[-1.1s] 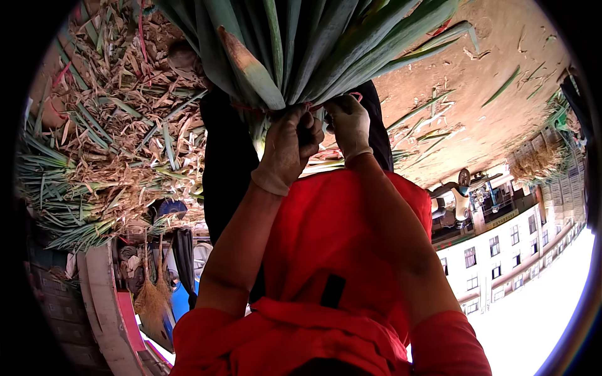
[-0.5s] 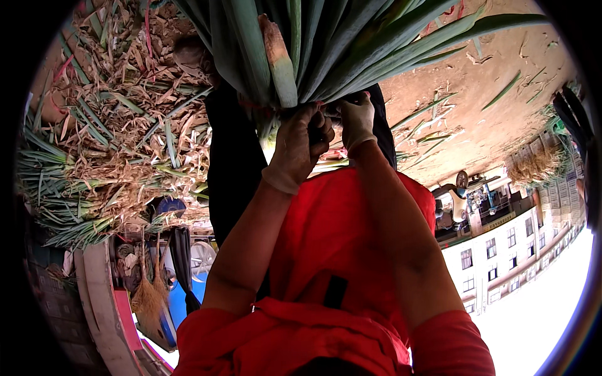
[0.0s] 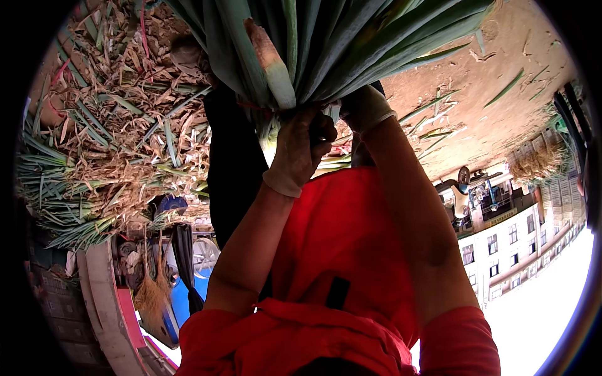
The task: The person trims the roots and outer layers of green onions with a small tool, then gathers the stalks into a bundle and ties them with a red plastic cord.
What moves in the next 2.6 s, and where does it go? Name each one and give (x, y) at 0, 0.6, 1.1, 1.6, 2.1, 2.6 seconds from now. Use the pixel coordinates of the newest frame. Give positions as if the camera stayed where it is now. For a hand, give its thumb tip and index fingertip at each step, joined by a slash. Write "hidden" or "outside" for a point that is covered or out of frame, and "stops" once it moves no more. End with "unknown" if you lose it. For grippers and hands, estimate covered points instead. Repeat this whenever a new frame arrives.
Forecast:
bundle of green onions: (303, 70) (306, 74) (302, 72) (291, 75) (287, 74) (282, 72)
red plastic cord: (256, 107) (257, 107) (317, 111) (309, 113) stops
left hand: (321, 122)/(320, 115) (321, 106)/(321, 126) (315, 119)/(318, 142) (307, 143)/(308, 166) (311, 156)/(302, 169) (325, 162)/(313, 154)
right hand: (339, 99)/(332, 95) (354, 94)/(351, 95) (343, 94)/(353, 92) (351, 106)/(354, 105) (343, 144)/(336, 141) (320, 178)/(315, 169)

